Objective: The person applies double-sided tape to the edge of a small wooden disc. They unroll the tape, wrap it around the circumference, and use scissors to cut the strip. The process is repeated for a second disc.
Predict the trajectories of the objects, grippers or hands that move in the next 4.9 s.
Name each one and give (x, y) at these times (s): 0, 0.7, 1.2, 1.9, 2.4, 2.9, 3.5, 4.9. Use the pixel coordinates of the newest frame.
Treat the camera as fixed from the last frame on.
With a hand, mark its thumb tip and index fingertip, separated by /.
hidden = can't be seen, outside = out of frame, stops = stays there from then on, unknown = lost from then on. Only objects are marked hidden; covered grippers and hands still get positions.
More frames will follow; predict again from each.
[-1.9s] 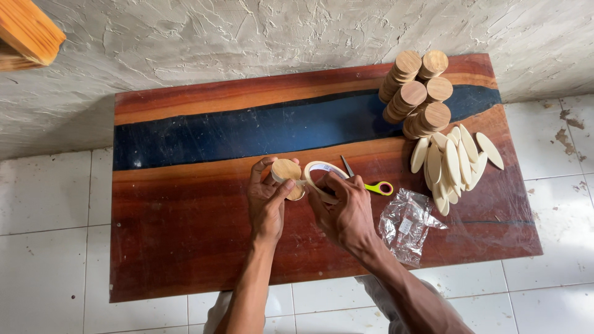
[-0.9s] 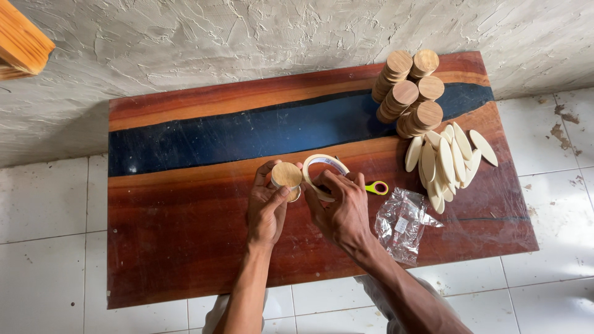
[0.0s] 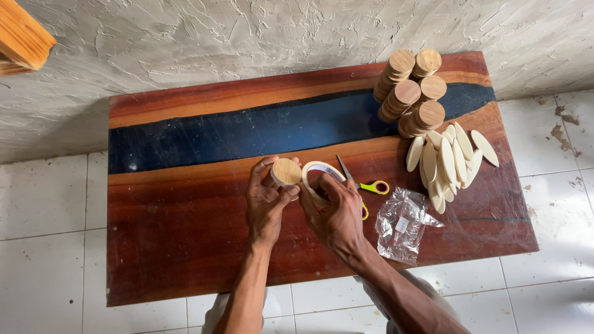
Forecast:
left hand: (300, 189)/(278, 157) (287, 185)/(271, 158) (288, 187)/(274, 157) (288, 190)/(278, 159) (279, 187)/(271, 156) (291, 188)/(277, 162) (293, 185)/(276, 161) (288, 188)/(277, 160)
right hand: (301, 187)/(310, 195) (305, 187)/(317, 196) (304, 185)/(316, 196) (303, 185)/(317, 195) (297, 189)/(310, 196) (298, 186)/(311, 198) (300, 185)/(316, 197) (299, 188)/(304, 171)

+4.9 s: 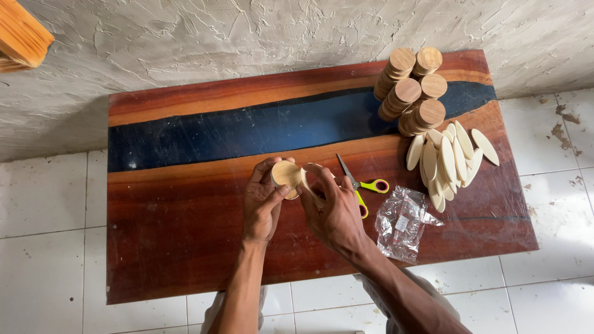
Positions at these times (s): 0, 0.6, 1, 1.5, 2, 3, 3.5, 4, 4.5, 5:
round wooden disc: (287, 174) (278, 173) (281, 172) (286, 176) (286, 176) (281, 183) (287, 193) (289, 203) (289, 207) (291, 209)
roll of double-sided tape: (316, 184) (310, 190) (325, 178) (328, 174) (326, 174) (320, 169) (318, 168) (319, 178) (316, 170) (316, 170)
left hand: (289, 187)/(277, 159) (286, 182)/(273, 161) (288, 183)/(274, 161) (286, 187)/(284, 162) (300, 191)/(285, 160) (284, 179)/(279, 164) (293, 189)/(287, 173) (297, 201)/(293, 176) (297, 205)/(290, 176) (299, 208)/(292, 180)
right hand: (299, 187)/(304, 170) (300, 200)/(305, 190) (301, 189)/(318, 201) (304, 187)/(320, 199) (303, 185)/(318, 195) (298, 185)/(311, 191) (305, 191)/(315, 194) (308, 200)/(318, 201) (309, 198)/(315, 197) (307, 200)/(312, 196)

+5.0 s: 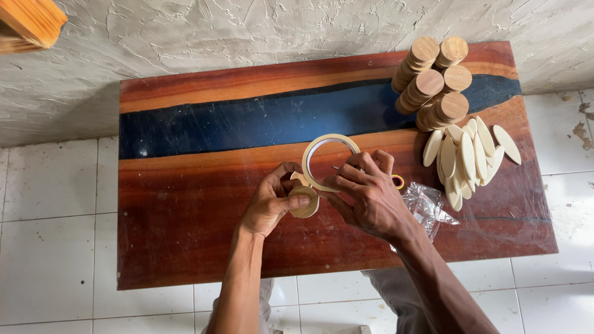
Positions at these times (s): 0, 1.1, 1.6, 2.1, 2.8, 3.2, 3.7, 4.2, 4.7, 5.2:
round wooden disc: (303, 201) (303, 205) (304, 204) (305, 207) (302, 207) (301, 181) (297, 167) (287, 179) (299, 189) (302, 197)
roll of double-sided tape: (331, 162) (328, 165) (330, 164) (328, 168) (327, 176) (336, 165) (337, 163) stops
left hand: (311, 200)/(305, 172) (311, 203)/(308, 170) (312, 201)/(307, 170) (319, 207)/(314, 171) (311, 206)/(304, 173) (299, 174)/(298, 172) (304, 168)/(304, 173) (296, 171)/(291, 178) (309, 186)/(303, 189) (314, 194)/(301, 200)
right hand: (322, 193)/(327, 188) (322, 196)/(328, 192) (323, 194)/(330, 190) (322, 197)/(329, 193) (320, 200)/(307, 203) (319, 182)/(310, 180) (314, 175)/(312, 172) (325, 178)/(330, 175) (328, 184)/(332, 184) (328, 190)/(332, 190)

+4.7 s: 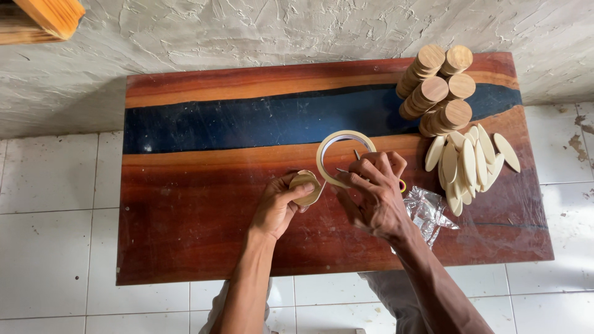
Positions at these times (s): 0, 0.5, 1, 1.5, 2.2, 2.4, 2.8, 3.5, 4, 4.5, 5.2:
round wooden disc: (304, 189) (308, 197) (309, 200) (314, 204) (311, 207) (311, 208) (311, 206) (314, 209) (314, 209) (317, 196) (308, 177)
roll of double-sided tape: (346, 159) (343, 161) (341, 162) (338, 164) (330, 167) (330, 168) (334, 167) (333, 168) (323, 166) (333, 151) (341, 149)
left hand: (315, 187)/(309, 189) (320, 195)/(306, 200) (324, 199)/(308, 202) (325, 204)/(313, 205) (330, 204)/(313, 206) (331, 206)/(314, 207) (332, 206)/(313, 207) (331, 211)/(315, 211) (337, 208)/(318, 208) (334, 191)/(328, 189) (316, 178)/(313, 173)
right hand: (335, 184)/(338, 184) (335, 190)/(339, 190) (334, 191)/(337, 191) (331, 194)/(336, 192) (327, 196)/(326, 192) (327, 196)/(327, 194) (328, 194)/(332, 191) (326, 198)/(331, 196) (327, 193)/(324, 186) (329, 180)/(327, 172) (328, 176)/(337, 170)

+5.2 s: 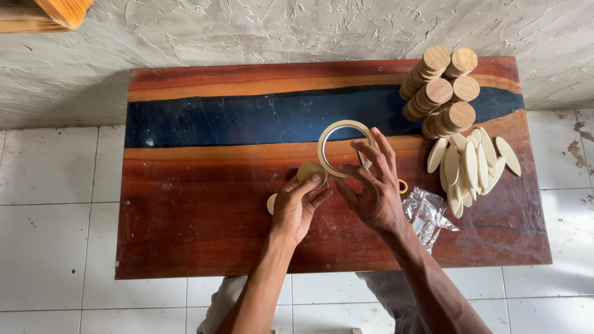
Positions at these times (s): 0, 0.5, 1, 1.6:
left hand: (320, 177)/(317, 171) (317, 175)/(313, 172) (317, 181)/(315, 177) (318, 188)/(317, 186)
right hand: (332, 174)/(341, 169) (330, 179)/(342, 179) stops

